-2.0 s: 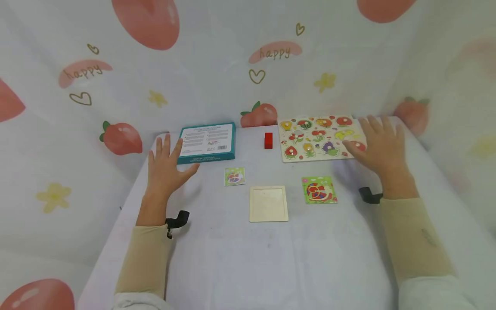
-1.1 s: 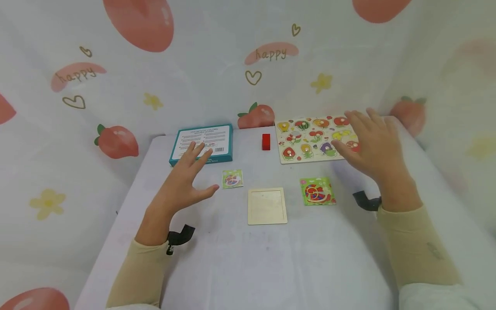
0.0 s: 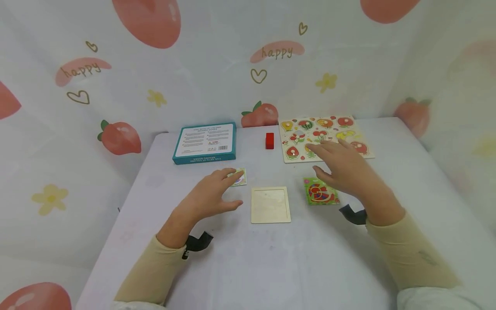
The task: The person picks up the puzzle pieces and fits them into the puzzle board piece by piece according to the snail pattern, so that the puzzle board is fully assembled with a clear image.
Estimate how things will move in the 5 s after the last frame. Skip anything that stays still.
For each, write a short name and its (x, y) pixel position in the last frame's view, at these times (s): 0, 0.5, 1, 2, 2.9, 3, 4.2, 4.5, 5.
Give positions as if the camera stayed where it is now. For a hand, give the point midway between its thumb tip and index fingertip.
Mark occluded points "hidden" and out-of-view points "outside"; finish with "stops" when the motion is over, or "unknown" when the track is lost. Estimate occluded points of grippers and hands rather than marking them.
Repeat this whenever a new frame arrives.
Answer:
green corner puzzle piece with pink patch: (308, 183) (308, 183) (308, 183) (309, 181) (309, 171) (307, 170) (263, 192) stops
left hand: (240, 188) (250, 201) (252, 209) (252, 208) (254, 207) stops
right hand: (311, 159) (308, 168) (307, 178) (307, 183) (310, 173) (309, 172) (263, 194) stops

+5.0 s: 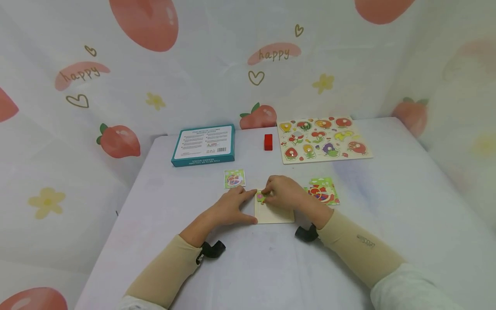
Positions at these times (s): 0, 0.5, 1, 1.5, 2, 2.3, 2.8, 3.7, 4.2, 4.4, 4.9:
right hand: (262, 199) (263, 199) (262, 198) (264, 189) (276, 175) (289, 168) (307, 165) (318, 180) stops

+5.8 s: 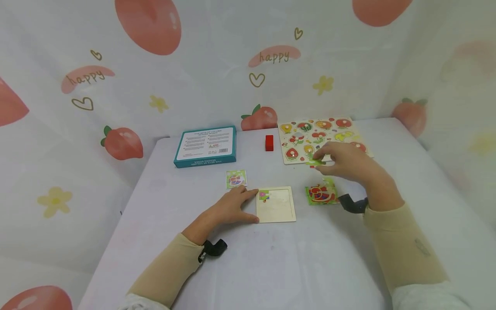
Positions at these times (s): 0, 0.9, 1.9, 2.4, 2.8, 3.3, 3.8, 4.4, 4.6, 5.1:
green edge puzzle piece with red tab: (316, 163) (286, 176) (273, 193) stops
right hand: (315, 166) (286, 181) (271, 197) (272, 197) (272, 199) (273, 199) (275, 202) (275, 200) (274, 194) (283, 178)

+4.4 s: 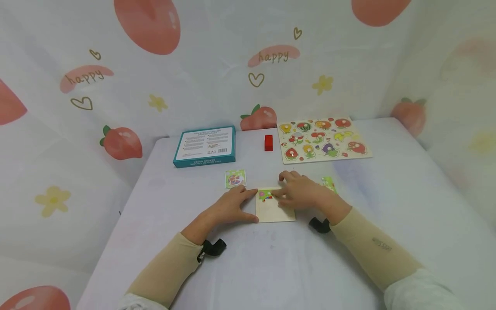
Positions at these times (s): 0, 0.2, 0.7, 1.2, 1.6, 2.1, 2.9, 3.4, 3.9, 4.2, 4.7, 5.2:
green corner puzzle piece with white spots: (328, 181) (328, 181) (328, 181) (328, 181) (328, 181) (328, 181) (328, 181) (328, 180) (328, 178) (329, 170) (326, 160) (310, 158)
right hand: (274, 200) (273, 194) (282, 178) (297, 169) (314, 161) (327, 166) (328, 183) (328, 184) (329, 177) (329, 170) (325, 158) (311, 158)

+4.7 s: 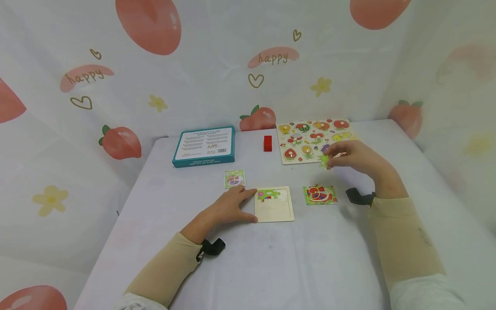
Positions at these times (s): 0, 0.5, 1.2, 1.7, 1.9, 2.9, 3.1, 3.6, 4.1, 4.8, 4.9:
green corner puzzle piece with white spots: (325, 160) (309, 158) (285, 178) (281, 190) stops
right hand: (324, 159) (309, 159) (284, 179) (280, 190) (281, 191) (282, 196) (283, 198) (285, 189) (297, 185) (305, 192) (305, 193)

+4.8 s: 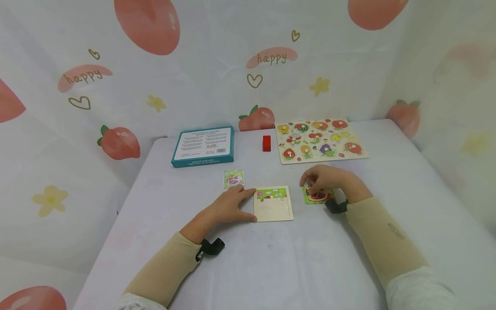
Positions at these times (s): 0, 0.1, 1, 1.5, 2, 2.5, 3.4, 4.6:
green and red edge puzzle piece: (308, 190) (308, 191) (307, 189) (308, 188) (312, 176) (310, 163) (287, 169) (264, 198)
right hand: (304, 192) (304, 192) (304, 193) (305, 194) (309, 182) (309, 168) (283, 171) (260, 200)

